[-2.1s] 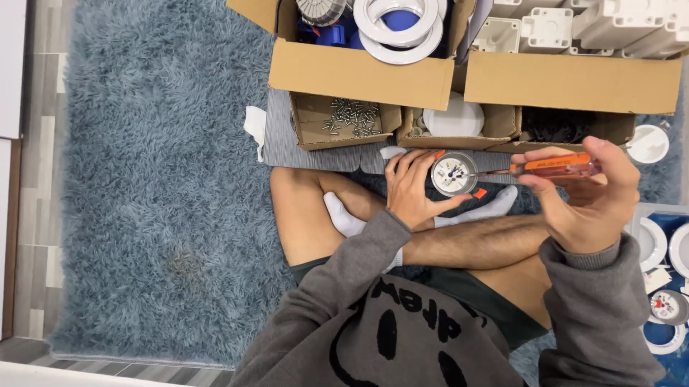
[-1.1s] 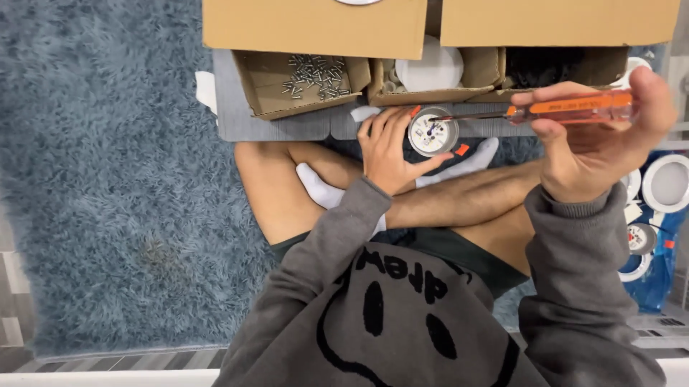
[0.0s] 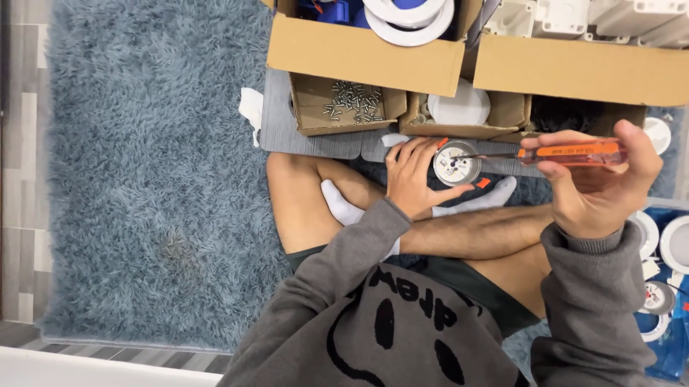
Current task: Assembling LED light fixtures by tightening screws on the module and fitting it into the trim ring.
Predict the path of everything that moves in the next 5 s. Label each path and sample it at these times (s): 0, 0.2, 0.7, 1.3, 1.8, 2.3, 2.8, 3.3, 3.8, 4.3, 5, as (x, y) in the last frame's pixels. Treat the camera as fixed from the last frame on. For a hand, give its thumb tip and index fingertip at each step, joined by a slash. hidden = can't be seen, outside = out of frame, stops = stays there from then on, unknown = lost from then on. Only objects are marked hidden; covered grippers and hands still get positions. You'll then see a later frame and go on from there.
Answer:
orange-handled screwdriver: (554, 154) (550, 153) (521, 147) (546, 139) (519, 152) (543, 168) (670, 248) (471, 260) (502, 258) (478, 228) (469, 207)
round LED module with orange clips: (456, 163) (456, 163) (455, 163) (455, 162) (455, 163) (453, 167) (428, 215) (431, 236) (447, 230) (437, 232) (425, 211)
left hand: (474, 187)/(441, 143) (474, 187)/(442, 143) (472, 186)/(440, 143) (472, 187)/(440, 143) (472, 188)/(440, 143) (473, 189)/(441, 149) (435, 240)/(413, 167) (437, 260)/(441, 215) (437, 240)/(441, 212) (431, 254)/(436, 224) (422, 232)/(413, 211)
right hand: (545, 162)/(615, 129) (544, 164)/(604, 126) (488, 152)/(547, 120) (533, 143)/(605, 94) (491, 170)/(520, 141) (519, 176)/(551, 141) outside (431, 252)/(443, 233) (449, 242)/(473, 232) (436, 244)/(455, 215) (426, 211)/(452, 196)

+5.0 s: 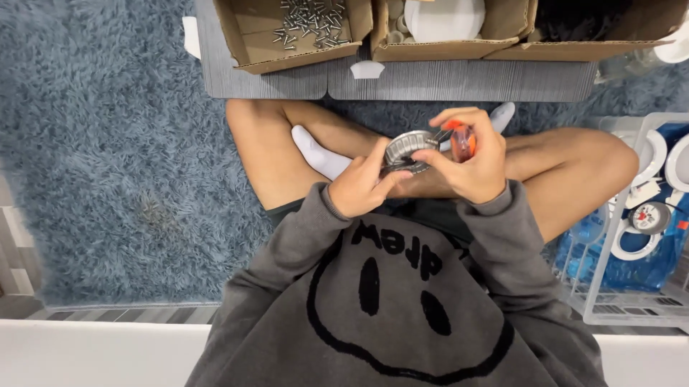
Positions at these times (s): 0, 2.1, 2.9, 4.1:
orange-handled screwdriver: (461, 140) (381, 114) stops
round LED module with orange clips: (410, 149) hidden hidden outside
white trim ring: (646, 157) (646, 157) (605, 157) (390, 161)
frosted diffuser disc: (643, 157) (643, 157) (603, 156) hidden
left hand: (408, 173)/(398, 150) (314, 113)/(330, 105) (404, 200)/(407, 195) (390, 185)/(385, 119)
right hand: (411, 150)/(441, 129) (433, 158)/(434, 133) (632, 160)/(640, 167) (409, 188)/(406, 194)

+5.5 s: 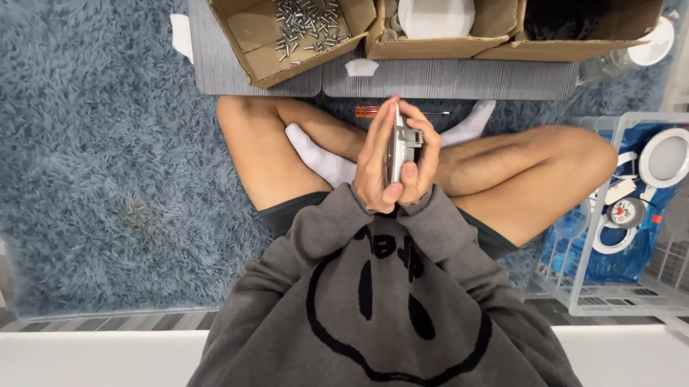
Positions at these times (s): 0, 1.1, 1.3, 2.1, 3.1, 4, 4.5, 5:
grey LED housing with white connector: (408, 145) (447, 145) (454, 146) (453, 139) (432, 127) (424, 137) (424, 128) (428, 138)
white trim ring: (392, 144) (427, 163) (432, 162) (430, 154) (414, 137) (408, 129) (408, 124) (412, 138)
frosted diffuser disc: hidden (422, 169) (426, 167) (426, 160) (422, 142) hidden hidden (415, 144)
left hand: (403, 188)/(390, 106) (443, 232)/(440, 137) (448, 225)/(448, 135) (447, 219)/(443, 126) (416, 156)/(399, 118) (426, 107)/(424, 117) (418, 174)/(393, 83) (427, 189)/(410, 90)
right hand: (408, 167)/(406, 121) (444, 154)/(421, 108) (452, 167)/(443, 115) (453, 174)/(439, 119) (433, 149)/(417, 91) (427, 163)/(417, 103) (422, 163)/(428, 92) (420, 171)/(424, 98)

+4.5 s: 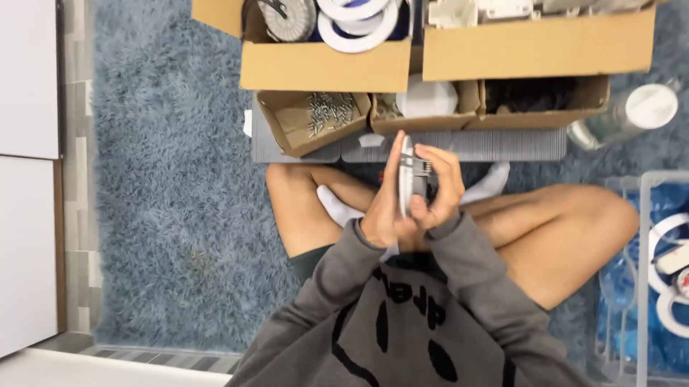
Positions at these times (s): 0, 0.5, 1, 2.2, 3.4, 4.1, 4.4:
grey LED housing with white connector: (419, 181) (420, 188) (417, 181) hidden (392, 176) stops
white trim ring: (405, 177) (408, 188) (396, 181) (361, 193) (367, 201) (388, 193) (387, 193)
frosted diffuser disc: hidden (399, 189) (394, 184) (374, 197) (407, 103) stops
left hand: (420, 220)/(398, 147) (421, 231)/(405, 151) (377, 180)/(406, 152) (347, 198)/(352, 162) (353, 196)/(362, 169) (342, 197)/(366, 177) (363, 202)/(356, 166)
right hand: (412, 207)/(420, 152) (417, 216)/(422, 158) (405, 210)/(426, 150) (392, 220)/(398, 190) (438, 141)/(440, 130) (414, 199)/(416, 186) (417, 210)/(410, 197)

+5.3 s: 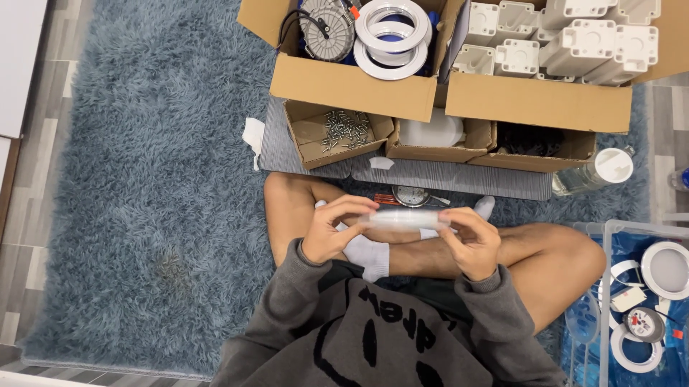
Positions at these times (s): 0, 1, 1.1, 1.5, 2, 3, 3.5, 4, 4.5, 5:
orange-handled screwdriver: (389, 200) (389, 200) (389, 200) (389, 200) hidden hidden hidden hidden (389, 201) (438, 201)
grey LED housing with white connector: (410, 195) (410, 195) (410, 195) (410, 195) (410, 195) (410, 195) (409, 199) (409, 195) (361, 226) (395, 191)
white trim ring: (404, 219) (400, 228) (401, 222) (399, 217) (379, 171) (385, 89) (388, 42) stops
left hand: (375, 221)/(375, 213) (373, 225)/(373, 215) (374, 226)/(373, 215) (373, 224)/(372, 212) (347, 179)/(342, 167) (400, 204)/(406, 194) (425, 207)/(405, 192) (414, 209)/(400, 195) (362, 251)/(339, 234) (403, 219)/(373, 206)
right hand: (431, 225)/(437, 216) (432, 229)/(438, 220) (431, 230)/(437, 220) (433, 225)/(438, 216) (426, 212)/(421, 206) (411, 210)/(415, 204) (427, 217)/(433, 202) (421, 216)/(431, 201) (400, 208)/(400, 194) (424, 216)/(427, 211)

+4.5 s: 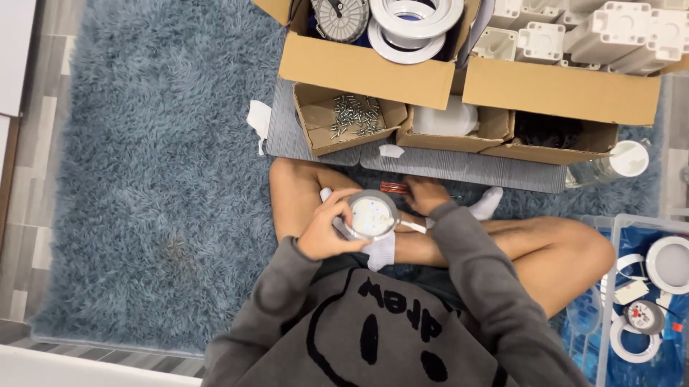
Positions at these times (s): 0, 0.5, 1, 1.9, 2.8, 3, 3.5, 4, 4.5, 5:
orange-handled screwdriver: (396, 188) (448, 191) (576, 199) (506, 157) (486, 142) (487, 136) (487, 124) (458, 119) (465, 123) (462, 117)
grey LED housing with white connector: (370, 215) (408, 180) (415, 169) stops
left hand: (370, 240)/(347, 223) (414, 210)/(383, 195) (423, 196)/(398, 177) (426, 197)/(398, 163) (427, 196)/(394, 160) stops
right hand: (406, 196)/(407, 182) (431, 204)/(434, 199) (625, 220)/(616, 202) (523, 176)/(584, 168) (476, 154)/(541, 122) (489, 152)/(554, 121) (487, 141)/(549, 115) (457, 139)/(492, 97) (444, 139)/(495, 96) (452, 136)/(495, 89)

